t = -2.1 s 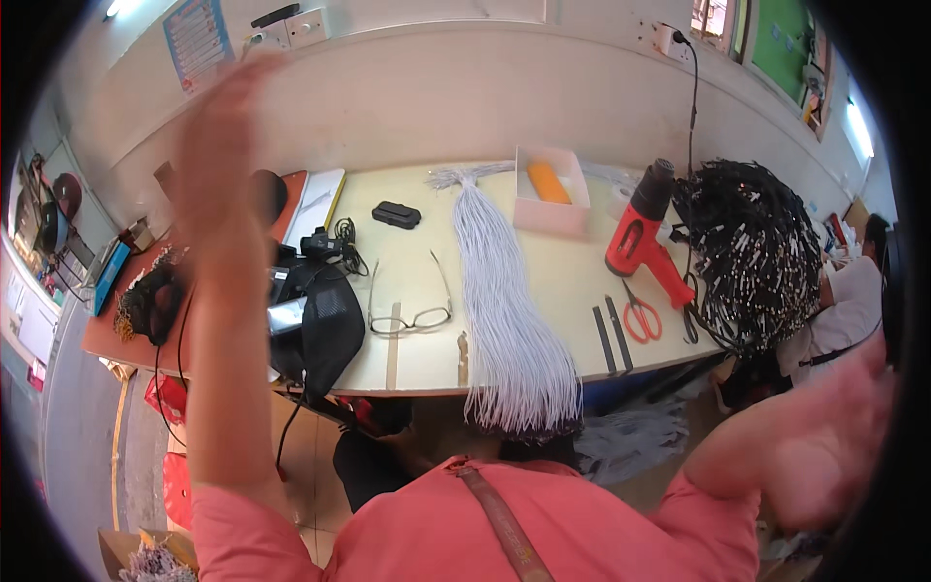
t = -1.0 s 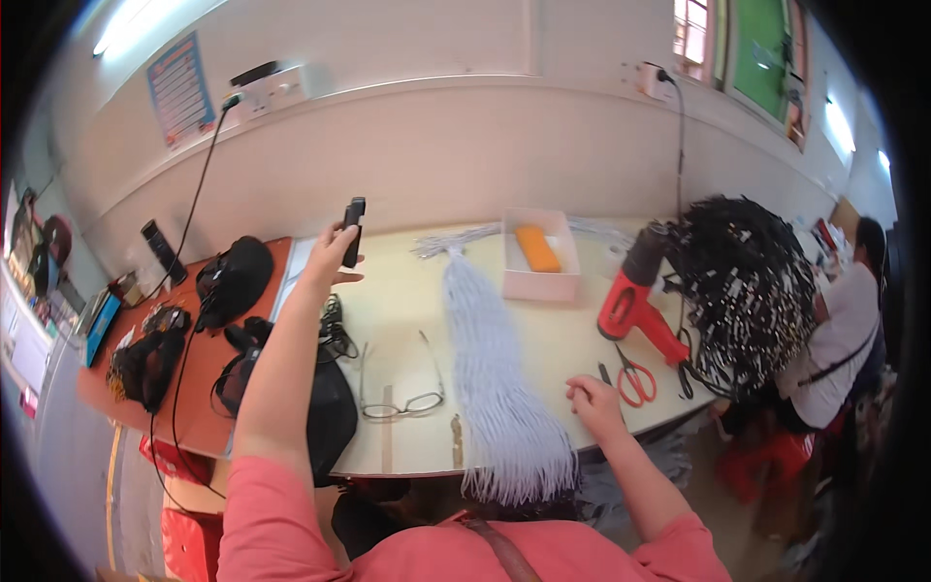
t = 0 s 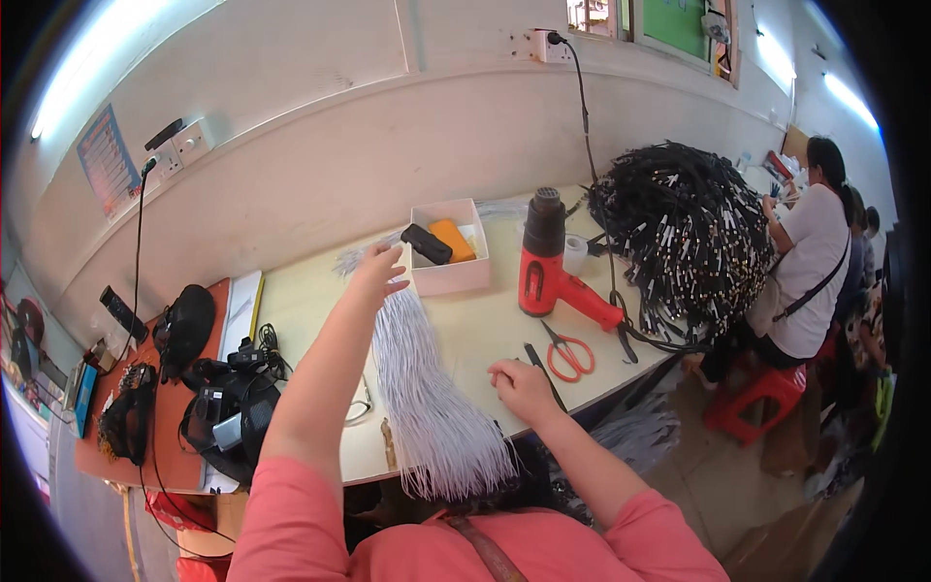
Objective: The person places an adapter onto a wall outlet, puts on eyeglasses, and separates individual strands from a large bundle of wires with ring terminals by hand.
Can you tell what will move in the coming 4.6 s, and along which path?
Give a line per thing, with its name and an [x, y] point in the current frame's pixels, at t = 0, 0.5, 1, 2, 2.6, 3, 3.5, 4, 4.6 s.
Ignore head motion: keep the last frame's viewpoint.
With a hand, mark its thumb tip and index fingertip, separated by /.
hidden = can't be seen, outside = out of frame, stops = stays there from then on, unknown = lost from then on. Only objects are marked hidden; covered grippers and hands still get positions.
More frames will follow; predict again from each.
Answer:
black adapter: [426, 243] [426, 243] [426, 243] [336, 149] [159, 107] [161, 120] [167, 126] hidden hidden
left hand: [401, 248]/[389, 246] [277, 405]/[277, 397] [319, 443]/[305, 415] [319, 442]/[307, 416] [323, 450]/[320, 425] [332, 455]/[326, 429] [336, 460]/[330, 431] [323, 449]/[316, 425] [307, 430]/[306, 411]
right hand: [502, 373]/[495, 369] [501, 370]/[495, 365] [456, 241]/[456, 231] [360, 149]/[362, 139] [170, 104]/[174, 93] [171, 114]/[174, 106] [176, 118]/[178, 107] [191, 134]/[191, 125] [490, 375]/[474, 362]

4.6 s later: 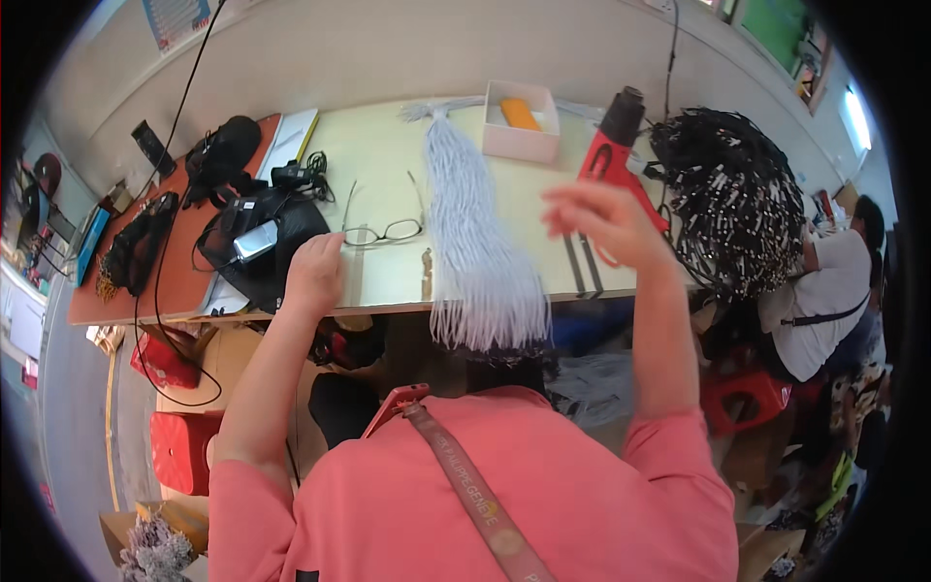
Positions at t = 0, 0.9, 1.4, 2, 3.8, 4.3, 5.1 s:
eyeglasses: [383, 233] [399, 243] [466, 343] [519, 378] hidden hidden hidden
left hand: [339, 255]/[344, 235] [348, 208]/[342, 209] [329, 365]/[314, 349] [312, 516]/[261, 475] [384, 358]/[389, 349] [476, 218]/[457, 188] [475, 178]/[460, 156]
right hand: [567, 208]/[551, 196] [562, 287]/[552, 267] [579, 328]/[569, 291] [696, 413]/[706, 340] [653, 297]/[645, 285] [558, 280]/[562, 261] [549, 272]/[552, 256]

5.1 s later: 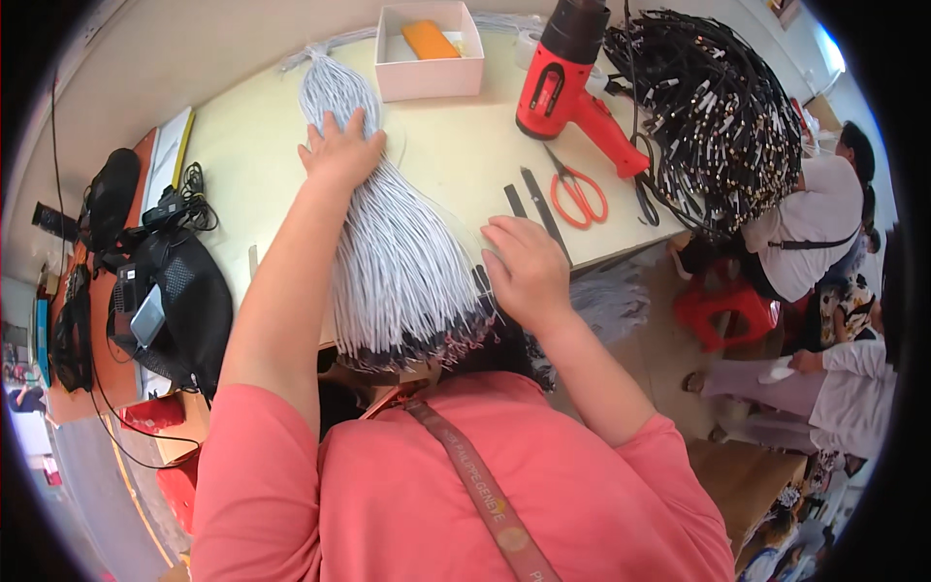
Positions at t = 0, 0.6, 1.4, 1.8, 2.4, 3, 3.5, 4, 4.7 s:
bundle of white wires with ring terminals: [372, 204] [382, 216] [365, 209] [361, 210] [358, 218] [357, 219] [357, 221] [353, 217] [354, 225]
left hand: [380, 136]/[358, 111] [356, 178]/[356, 154] [411, 306]/[415, 290] [410, 308]/[409, 299] [383, 312]/[394, 314] [384, 315]/[399, 320] [384, 317]/[407, 316] [380, 308]/[399, 297] [439, 264]/[459, 270]
right hand: [494, 252]/[494, 231] [505, 245]/[501, 232] [452, 299]/[449, 319] [432, 292]/[438, 315] [437, 310]/[430, 308] [427, 317]/[425, 312] [428, 314]/[428, 306] [453, 324]/[449, 313] [452, 341]/[440, 324]

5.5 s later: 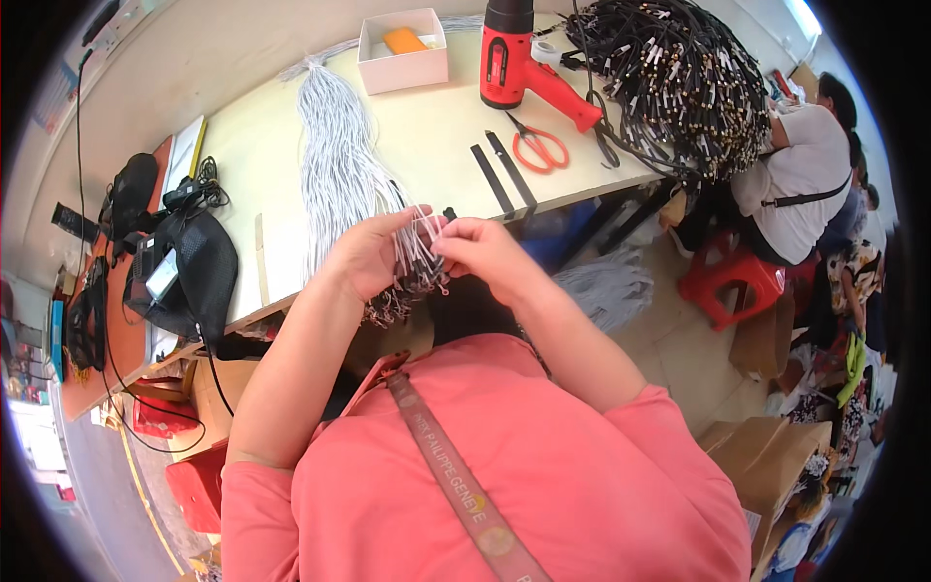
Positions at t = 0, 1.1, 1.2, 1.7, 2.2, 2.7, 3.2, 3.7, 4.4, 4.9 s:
left hand: [412, 210]/[430, 211] [412, 208]/[410, 213] [414, 208]/[411, 213] [418, 211]/[413, 216] [420, 209]/[417, 217] [418, 210]/[417, 216] [419, 212]/[416, 215] [417, 210]/[415, 213] [415, 214]/[416, 219] [418, 216]/[418, 221]
right hand: [437, 244]/[438, 248] [441, 256]/[443, 269] [440, 259]/[442, 274] [447, 272]/[446, 290] [441, 273]/[442, 292] [448, 281]/[435, 292] [418, 259]/[426, 271] [439, 250]/[440, 260] [432, 279]/[431, 290] [415, 264]/[415, 273]

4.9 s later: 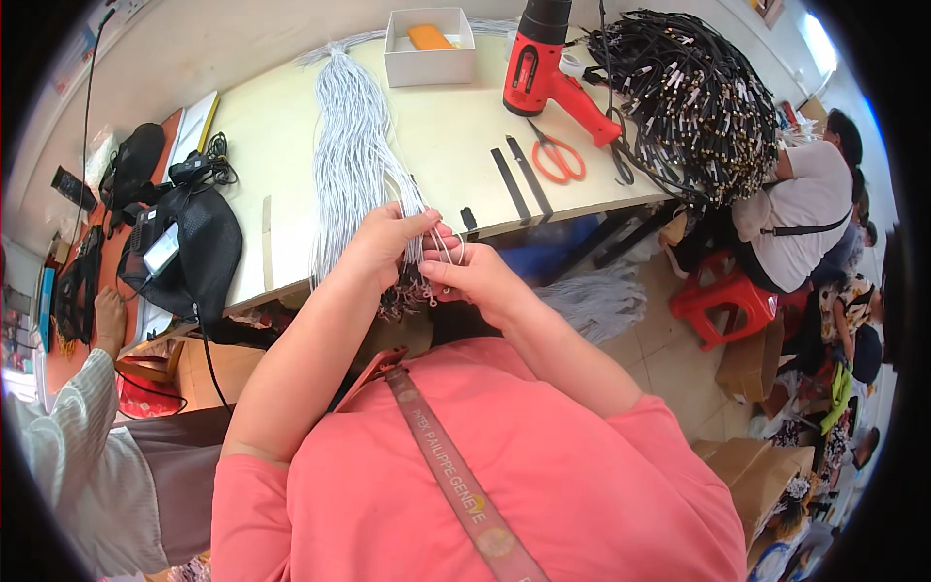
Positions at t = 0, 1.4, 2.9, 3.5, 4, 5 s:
right hand: [428, 260]/[426, 269] [450, 281]/[448, 285] [447, 289]/[444, 293] [450, 267]/[451, 277] [442, 264]/[445, 267] [441, 271]/[449, 282]

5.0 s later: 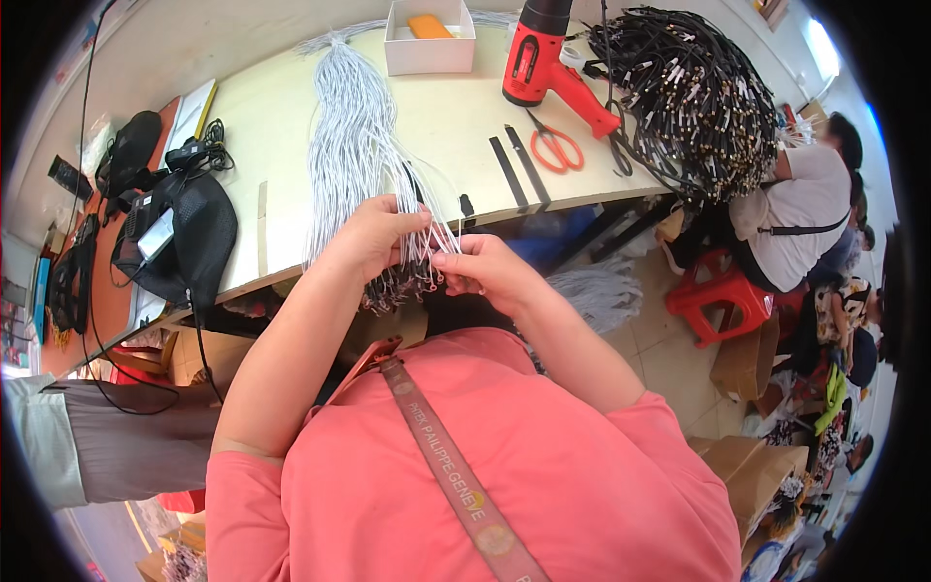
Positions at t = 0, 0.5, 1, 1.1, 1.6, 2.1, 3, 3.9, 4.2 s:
right hand: [439, 257]/[446, 268] [445, 252]/[452, 263] [436, 261]/[444, 268] [437, 259]/[444, 267] [442, 273]/[444, 278] [455, 261]/[456, 267] [430, 259]/[436, 266] [453, 238]/[444, 254] [459, 235]/[453, 249]

